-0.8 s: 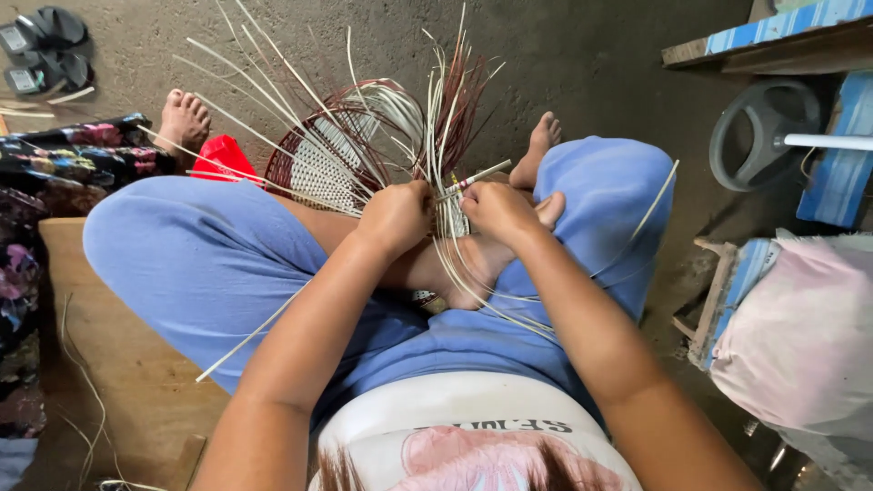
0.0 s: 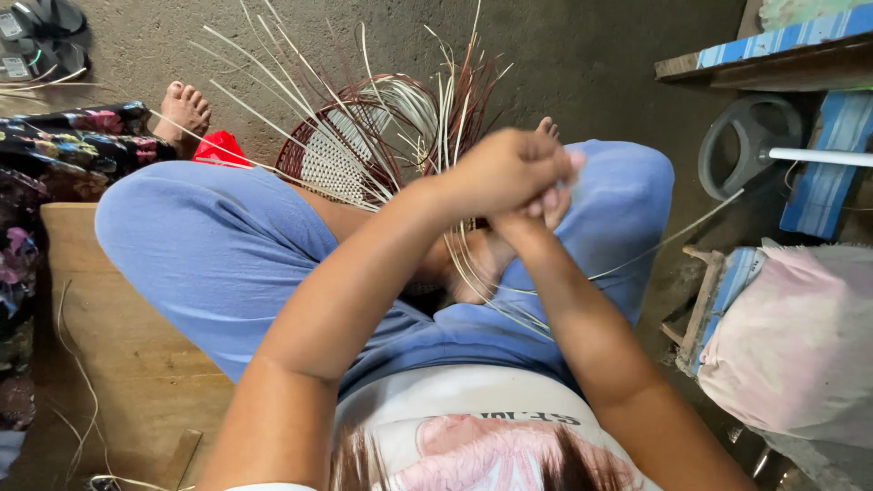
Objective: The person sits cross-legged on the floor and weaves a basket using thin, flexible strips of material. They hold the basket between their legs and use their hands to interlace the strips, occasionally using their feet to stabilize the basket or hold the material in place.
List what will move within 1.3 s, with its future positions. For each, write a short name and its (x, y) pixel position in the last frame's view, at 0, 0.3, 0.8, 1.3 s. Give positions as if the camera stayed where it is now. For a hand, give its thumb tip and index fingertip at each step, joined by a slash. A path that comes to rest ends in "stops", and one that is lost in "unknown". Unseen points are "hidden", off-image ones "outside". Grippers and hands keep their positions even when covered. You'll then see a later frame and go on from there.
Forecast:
thin cream weaving strips: (539, 184) (573, 160) (546, 150) (539, 156)
left hand: (556, 157)/(549, 179) (484, 168)/(490, 161) (496, 191)/(498, 189) (502, 185)/(506, 183)
right hand: (495, 171)/(502, 155) (523, 170)/(527, 165) (529, 193)/(524, 157) (572, 143)/(557, 136)

